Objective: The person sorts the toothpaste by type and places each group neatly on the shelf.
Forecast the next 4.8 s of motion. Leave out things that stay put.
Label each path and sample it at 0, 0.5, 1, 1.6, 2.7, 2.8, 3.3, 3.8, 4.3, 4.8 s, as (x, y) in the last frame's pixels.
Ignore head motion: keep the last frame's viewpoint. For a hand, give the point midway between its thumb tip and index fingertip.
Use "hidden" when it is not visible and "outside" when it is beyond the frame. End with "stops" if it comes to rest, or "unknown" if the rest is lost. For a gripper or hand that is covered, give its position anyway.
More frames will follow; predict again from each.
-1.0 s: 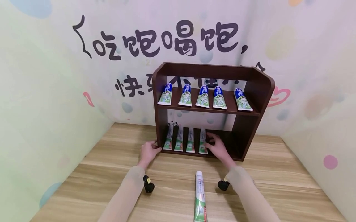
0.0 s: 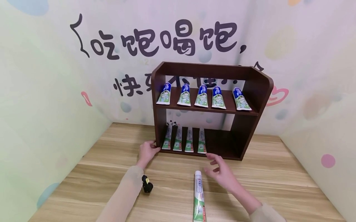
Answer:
green and white toothpaste tube: (199, 197) (199, 197) (198, 197) (196, 197) (201, 193) (202, 190) (206, 174) (209, 164) (212, 155) (215, 149)
right hand: (204, 162) (202, 175) (197, 184) (191, 186) (195, 179) (196, 177) (203, 162) (208, 155) (212, 150) (218, 145)

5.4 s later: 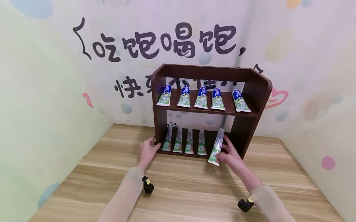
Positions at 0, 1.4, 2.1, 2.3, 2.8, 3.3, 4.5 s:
green and white toothpaste tube: (217, 147) (216, 140) (218, 141) stops
right hand: (220, 144) (219, 136) (219, 138) (219, 138) (217, 140) (215, 142) (216, 143)

